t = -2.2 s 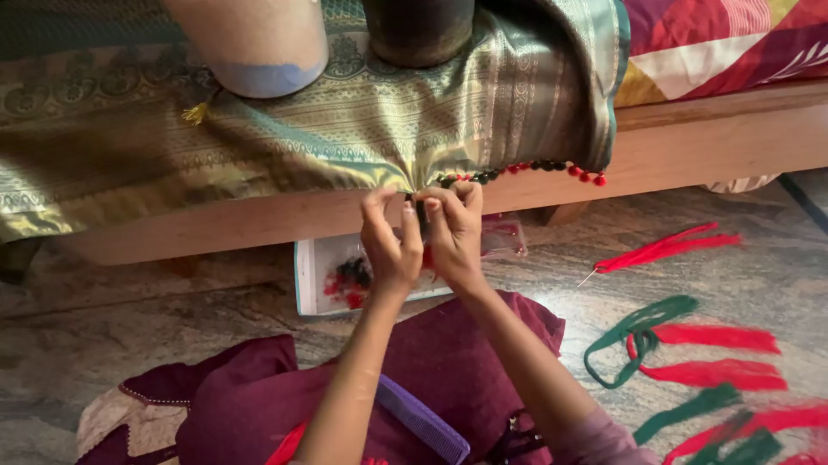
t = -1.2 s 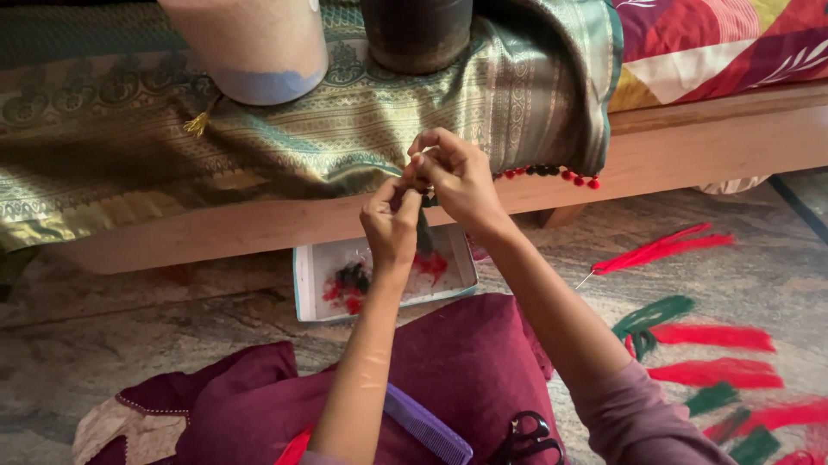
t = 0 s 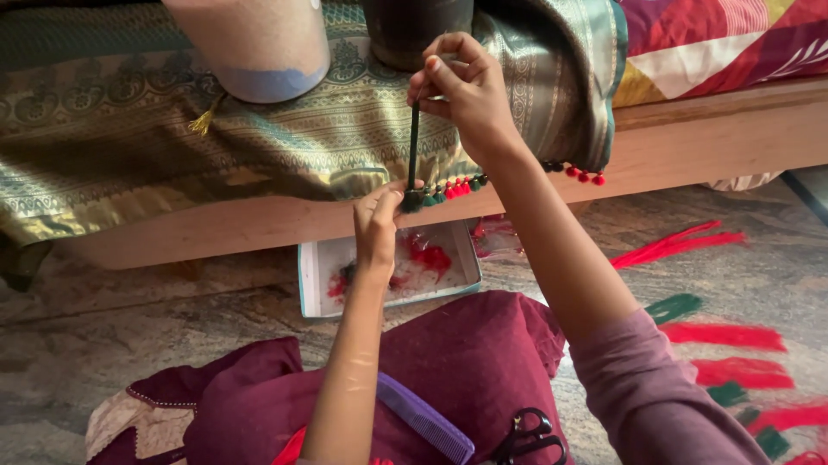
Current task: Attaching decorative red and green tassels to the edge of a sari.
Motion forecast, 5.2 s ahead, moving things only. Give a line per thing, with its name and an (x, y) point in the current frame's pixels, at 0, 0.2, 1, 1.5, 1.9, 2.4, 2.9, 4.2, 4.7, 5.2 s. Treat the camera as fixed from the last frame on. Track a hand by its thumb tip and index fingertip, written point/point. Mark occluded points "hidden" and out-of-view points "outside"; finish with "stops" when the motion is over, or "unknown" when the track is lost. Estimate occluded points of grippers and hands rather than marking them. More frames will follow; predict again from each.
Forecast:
dark green thread tassel: (413, 161) (414, 154) (412, 222) (414, 211) (426, 209) (426, 221) (415, 224) (419, 217) (424, 220) (425, 227)
purple plastic comb: (424, 417) (424, 417) (424, 417) (424, 417) (424, 417) (424, 417) (406, 410) (513, 222) (523, 237) (493, 311)
left hand: (398, 194)/(419, 183) (414, 192)/(420, 182) (408, 201)/(388, 206) (412, 213)/(404, 207) (416, 198)/(427, 202) (415, 194)/(425, 198) (410, 190)/(419, 196) (410, 187)/(417, 189) (424, 194)/(430, 200) (425, 199)/(435, 210)
right hand: (429, 58)/(428, 59) (431, 56)/(429, 57) (419, 259)/(418, 257) (417, 191)/(415, 203) (429, 209)/(422, 213) (441, 269)/(450, 256) (399, 412)/(412, 390) (483, 231)/(470, 215) (478, 210)/(464, 215) (471, 290)/(485, 295)

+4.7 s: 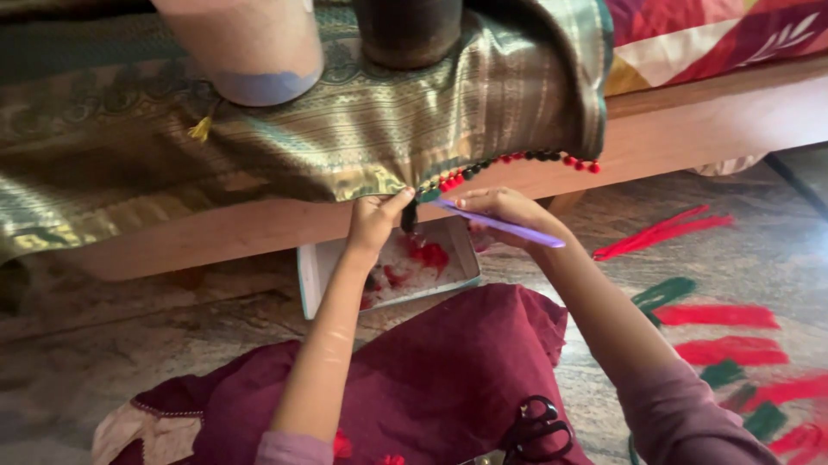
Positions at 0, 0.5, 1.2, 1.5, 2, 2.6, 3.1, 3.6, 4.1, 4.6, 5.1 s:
dark green thread tassel: (410, 216) (412, 223) (411, 219) (415, 221) (423, 215) (426, 208) (422, 220) hidden hidden hidden hidden
purple plastic comb: (499, 223) (480, 300) (427, 377) stops
left hand: (409, 191)/(415, 197) (410, 195)/(421, 206) (410, 213)/(415, 211) (398, 190)/(407, 194) (419, 195)/(416, 198) (420, 199)/(429, 194) (422, 200)/(427, 206) (438, 213)/(433, 210) (438, 194)/(443, 202) stops
right hand: (461, 203)/(449, 209) (460, 283)/(474, 288) (408, 200)/(401, 210) (416, 207)/(408, 214) (422, 217)/(413, 204) (424, 202)/(417, 206) (424, 211)/(410, 216) (399, 183)/(398, 171) (262, 127)/(260, 133) (270, 132)/(265, 136) (268, 136)/(261, 142)

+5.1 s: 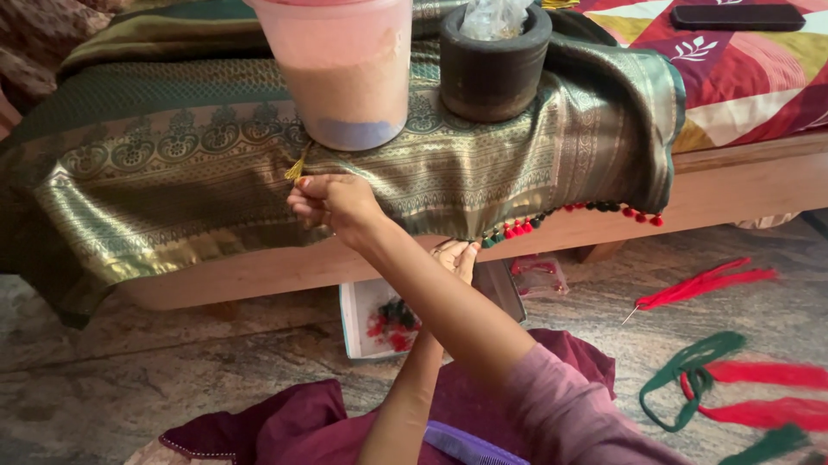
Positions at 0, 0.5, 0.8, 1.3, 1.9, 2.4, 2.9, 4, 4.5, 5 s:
left hand: (474, 243)/(475, 248) (473, 244)/(476, 245) (473, 243)/(477, 245) (473, 245)/(477, 245) (473, 245)/(477, 246) (474, 246)/(478, 246) (473, 245)/(476, 244) (464, 250)/(461, 248) (456, 241)/(453, 240) (453, 240)/(450, 240)
right hand: (306, 179)/(298, 185) (304, 182)/(295, 183) (309, 184)/(300, 184) (313, 180)/(305, 180) (306, 168)/(299, 174) (310, 170)/(300, 175) (312, 175)/(302, 176) (416, 400)/(389, 369) unknown

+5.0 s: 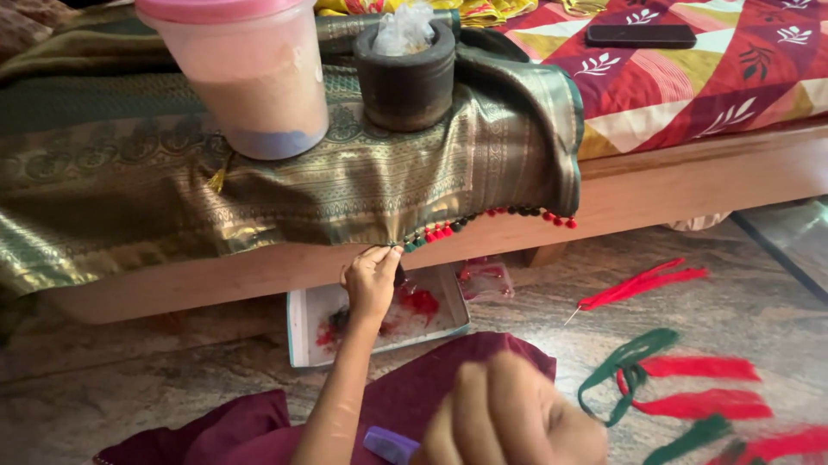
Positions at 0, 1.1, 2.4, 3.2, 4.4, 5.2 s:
right hand: outside (586, 371)/(568, 388) outside/(529, 463) (760, 344)/(753, 335) (566, 450)/(554, 460) (757, 416)/(723, 391)

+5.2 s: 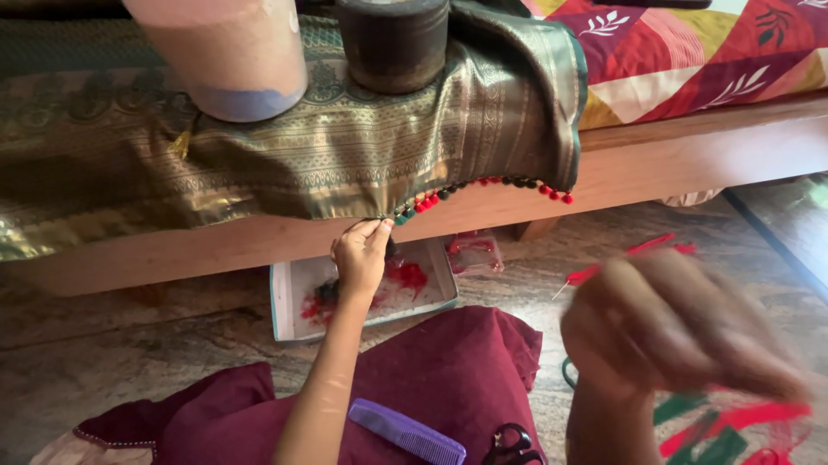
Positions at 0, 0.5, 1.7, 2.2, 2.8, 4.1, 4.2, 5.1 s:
dark green thread tassel: (391, 247) (389, 247) (389, 245) (391, 250) (395, 241) (411, 248) (411, 247) (399, 246)
left hand: (387, 220)/(385, 218) (386, 221)/(383, 219) (384, 220)/(382, 218) (389, 225)/(397, 224) (397, 218)/(404, 219) (405, 228)/(413, 226) (404, 227)/(411, 224) (392, 228)/(393, 225)

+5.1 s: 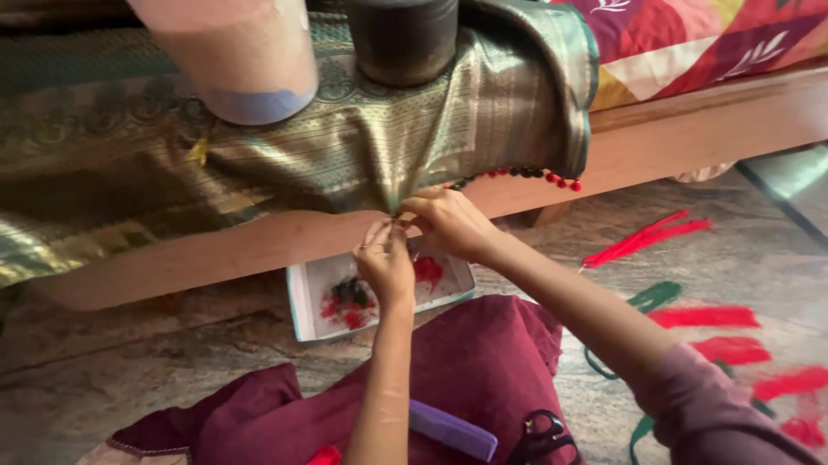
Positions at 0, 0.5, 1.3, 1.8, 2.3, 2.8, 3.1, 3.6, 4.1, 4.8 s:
right hand: (413, 221)/(403, 210) (420, 221)/(413, 217) (389, 208)/(390, 205) (422, 228)/(416, 218) (419, 225)/(414, 214) (420, 218)/(411, 214) (418, 209)/(413, 214) (425, 206)/(417, 212) (415, 215)/(416, 213) (415, 217)/(414, 215)

